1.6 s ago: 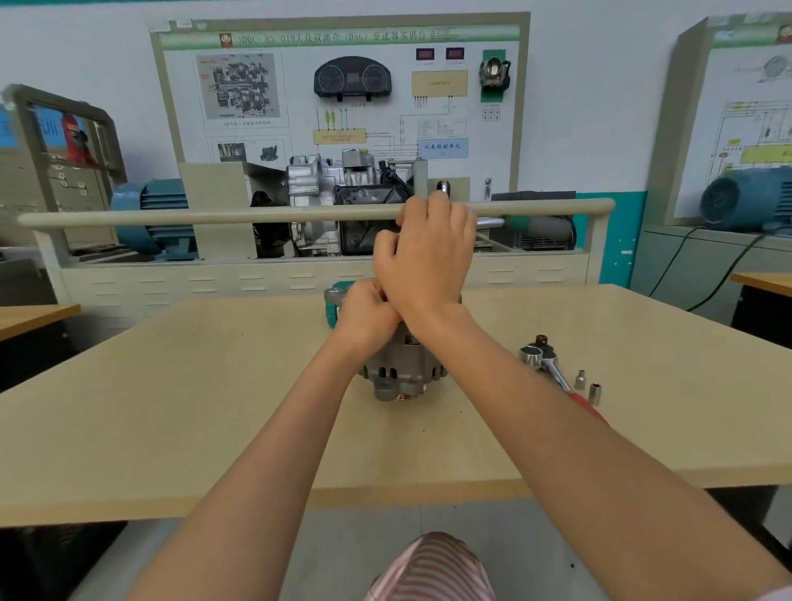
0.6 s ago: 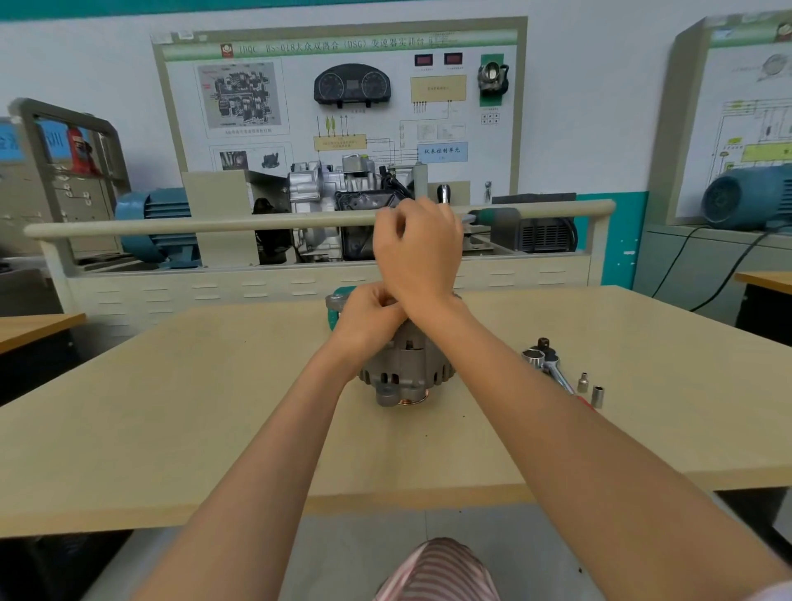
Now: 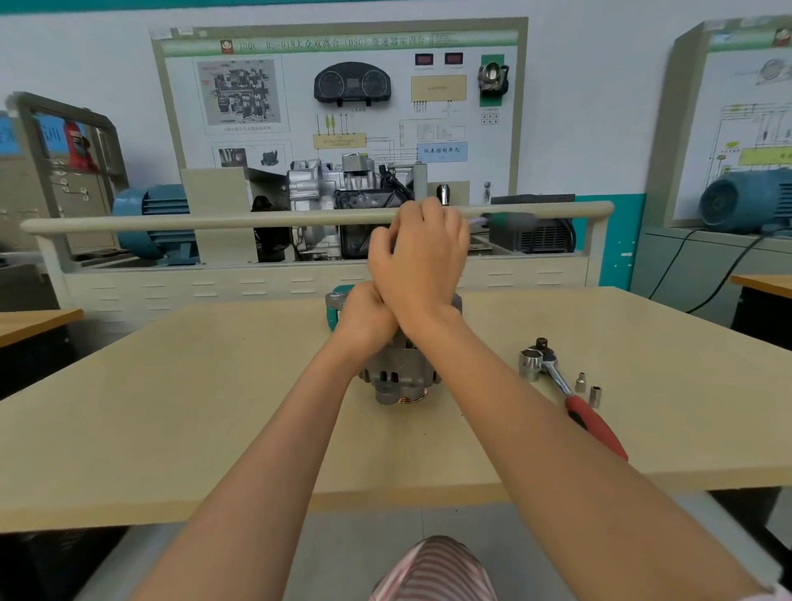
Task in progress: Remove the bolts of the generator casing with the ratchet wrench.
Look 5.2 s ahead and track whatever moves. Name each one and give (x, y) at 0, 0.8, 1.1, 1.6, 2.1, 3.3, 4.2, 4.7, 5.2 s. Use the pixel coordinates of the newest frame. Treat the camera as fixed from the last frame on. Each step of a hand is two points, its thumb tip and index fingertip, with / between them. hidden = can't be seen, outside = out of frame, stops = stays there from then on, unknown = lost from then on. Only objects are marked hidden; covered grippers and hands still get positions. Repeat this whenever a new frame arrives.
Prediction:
green-handled ratchet wrench with socket: (474, 221) (480, 226) (424, 221) (477, 222) (397, 220) (401, 222) (434, 223) (390, 220) (458, 218)
left hand: (400, 301)/(407, 311) (397, 303)/(404, 312) (424, 292)/(436, 296) (395, 304)/(400, 313) (428, 292)/(443, 297) (433, 292)/(443, 294) (417, 298)/(428, 304) (430, 287)/(442, 291) (415, 297)/(424, 304)
right hand: (394, 225)/(395, 236) (395, 230)/(403, 234) (414, 187)/(409, 225) (393, 218)/(395, 235) (425, 191)/(412, 220) (433, 187)/(431, 208) (403, 192)/(398, 230) (423, 184)/(420, 214) (403, 197)/(400, 231)

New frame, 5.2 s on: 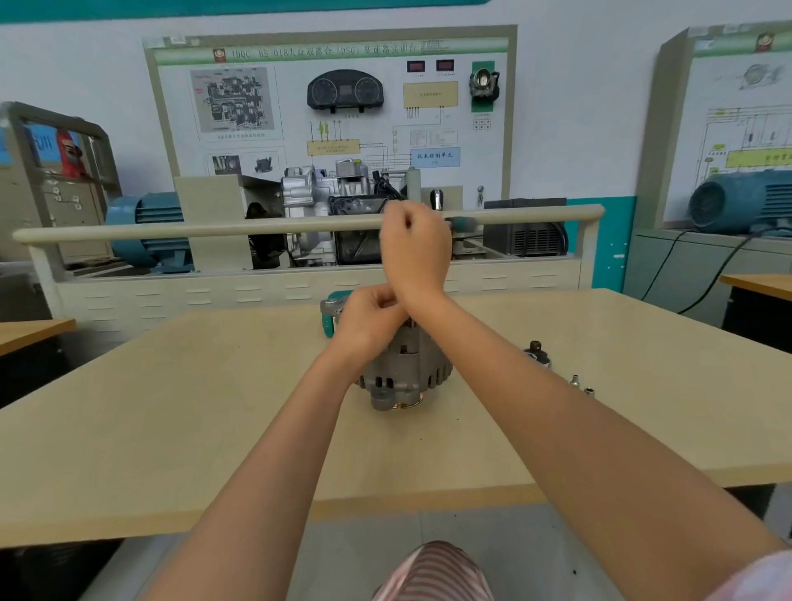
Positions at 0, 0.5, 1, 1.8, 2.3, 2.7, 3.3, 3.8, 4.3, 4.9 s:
green-handled ratchet wrench with socket: (449, 226) (410, 227) (373, 229) (456, 226) (499, 284) (498, 335) (499, 352) stops
long dark casing bolt: hidden hidden hidden hidden hidden hidden (299, 462) (300, 466) (304, 411) (301, 390)
long dark casing bolt: hidden hidden hidden hidden hidden hidden hidden (285, 472) (295, 419) (290, 397)
left hand: (409, 303)/(418, 310) (410, 303)/(421, 310) (424, 293)/(436, 295) (425, 311)/(429, 295) (428, 307)/(428, 296) (430, 307)/(430, 296) (331, 320)/(331, 325) (307, 451)/(300, 443) (314, 404)/(309, 398) (299, 333)/(300, 333)
right hand: (395, 205)/(392, 238) (395, 209)/(383, 244) (416, 193)/(416, 221) (415, 246)/(394, 229) (479, 260)/(472, 240) (458, 328)/(447, 306) (460, 381)/(455, 312) (460, 386)/(456, 312) (458, 390)/(454, 314) (472, 364)/(465, 296)

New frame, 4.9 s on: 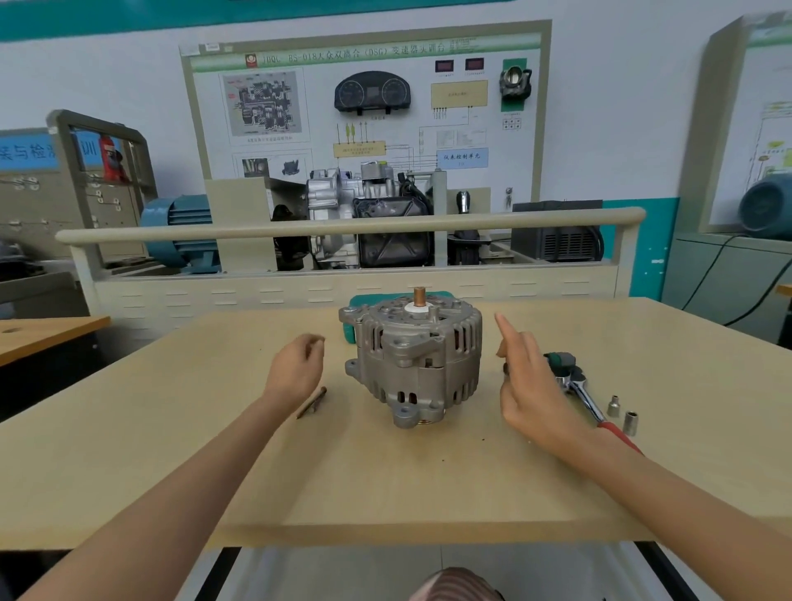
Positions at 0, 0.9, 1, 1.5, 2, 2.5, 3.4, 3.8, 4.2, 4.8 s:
green-handled ratchet wrench with socket: (542, 366) (469, 259) (480, 263) (473, 251) (444, 257) (494, 250) (494, 251) (476, 247) (459, 252) (439, 261)
left hand: (318, 340)/(320, 340) (378, 318)/(383, 333) (402, 321)/(402, 321) (424, 311)/(450, 314) (443, 319)/(458, 311) (435, 324)/(437, 322) (431, 318)/(443, 318) (434, 316)/(446, 309) (439, 317)/(445, 313) (442, 315)/(442, 313)
right hand: (500, 380)/(495, 307) (461, 256)/(445, 219) (455, 258)/(437, 222) (427, 272)/(402, 237) (418, 239)/(397, 241) (400, 245)/(413, 270) (414, 240)/(426, 277) (416, 237)/(431, 273) (423, 239)/(414, 277) (428, 233)/(428, 260)

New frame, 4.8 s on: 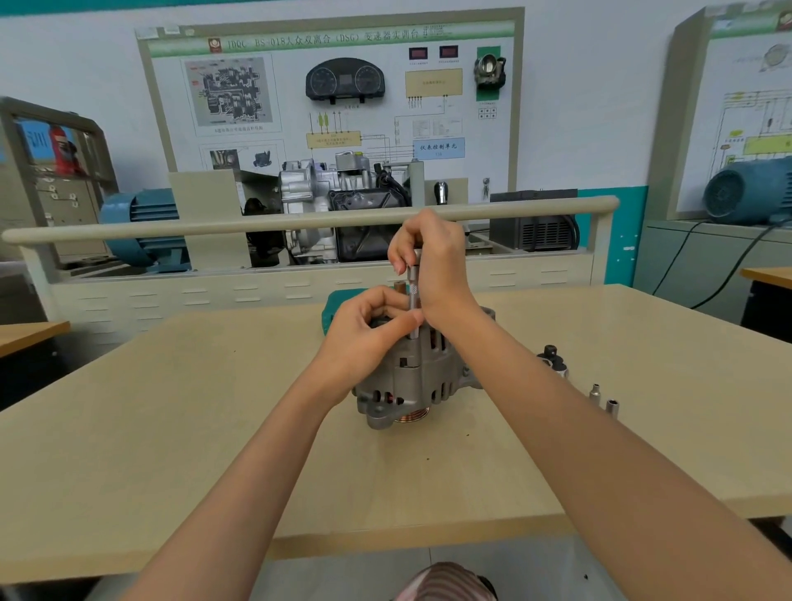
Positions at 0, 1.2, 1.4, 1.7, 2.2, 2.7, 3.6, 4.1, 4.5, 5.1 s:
green-handled ratchet wrench with socket: (417, 257) (482, 246) (483, 249) (475, 249) (427, 262) (480, 245) (477, 246) (396, 251) (421, 254) (469, 245)
left hand: (422, 311)/(422, 309) (409, 317)/(407, 315) (410, 320)/(417, 322) (419, 313)/(435, 316) (418, 305)/(435, 295) (395, 320)/(402, 322) (399, 314)/(409, 301) (417, 313)/(419, 309) (414, 314)/(420, 306) (395, 311)/(405, 305)
right hand: (405, 225)/(405, 255) (384, 240)/(386, 269) (388, 238)/(397, 275) (402, 237)/(414, 274) (417, 228)/(420, 251) (374, 245)/(390, 260) (373, 254)/(391, 257) (400, 218)/(398, 260) (393, 225)/(396, 268) (379, 248)/(381, 261)

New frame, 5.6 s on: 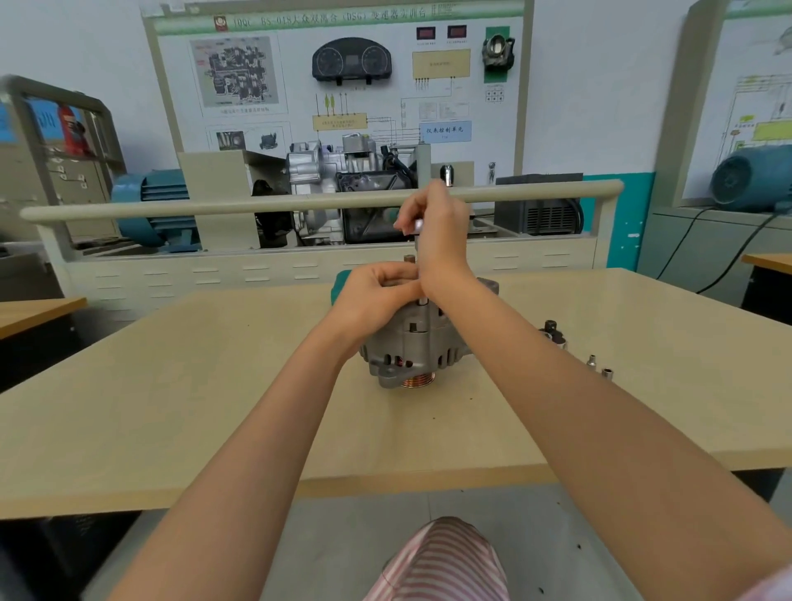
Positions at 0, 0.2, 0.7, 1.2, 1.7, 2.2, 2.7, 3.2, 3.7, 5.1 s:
green-handled ratchet wrench with socket: (418, 224) (480, 217) (398, 222) (434, 226) (429, 220) (415, 202) (416, 204) (400, 218) (409, 229) (459, 221)
left hand: (427, 285)/(435, 274) (407, 286)/(413, 284) (428, 284)/(437, 272) (419, 288)/(433, 287) (419, 284)/(431, 284) (402, 260)/(417, 257) (413, 258)/(424, 254) (399, 284)/(407, 281) (402, 280)/(414, 284) (397, 280)/(405, 279)
right hand: (420, 191)/(402, 221) (392, 224)/(399, 237) (430, 180)/(406, 222) (407, 216)/(393, 236) (407, 230)/(388, 239) (398, 199)/(376, 214) (400, 204)/(381, 216) (382, 222)/(368, 238) (377, 229)/(377, 243) (362, 221)/(377, 232)

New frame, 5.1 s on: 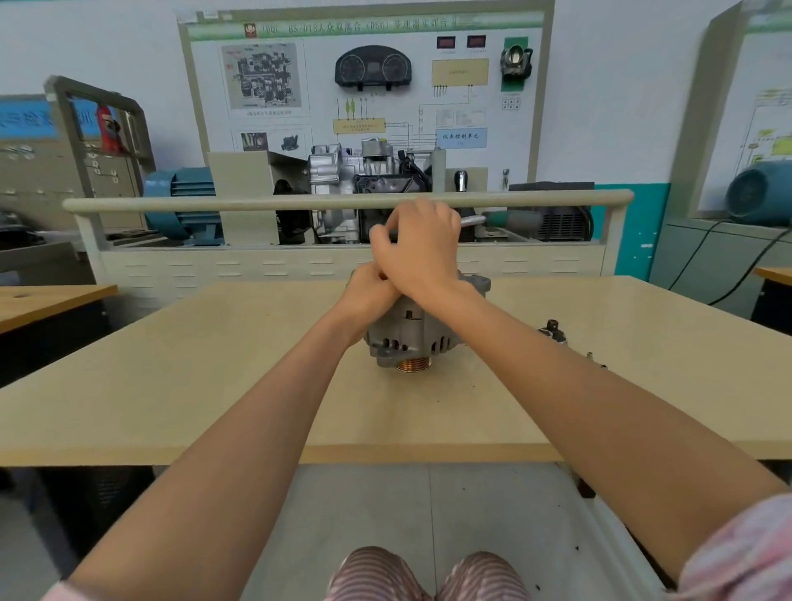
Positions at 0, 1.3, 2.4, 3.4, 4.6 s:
green-handled ratchet wrench with socket: (468, 222) (416, 225) (474, 223) (431, 223) (412, 225)
left hand: (410, 274)/(417, 272) (425, 273)/(429, 271) (416, 280)/(420, 276) (422, 273)/(429, 263) (423, 276)/(429, 266)
right hand: (381, 219)/(393, 230) (417, 218)/(413, 208) (436, 219)/(448, 222) (424, 214)/(424, 212) (406, 214)/(393, 217)

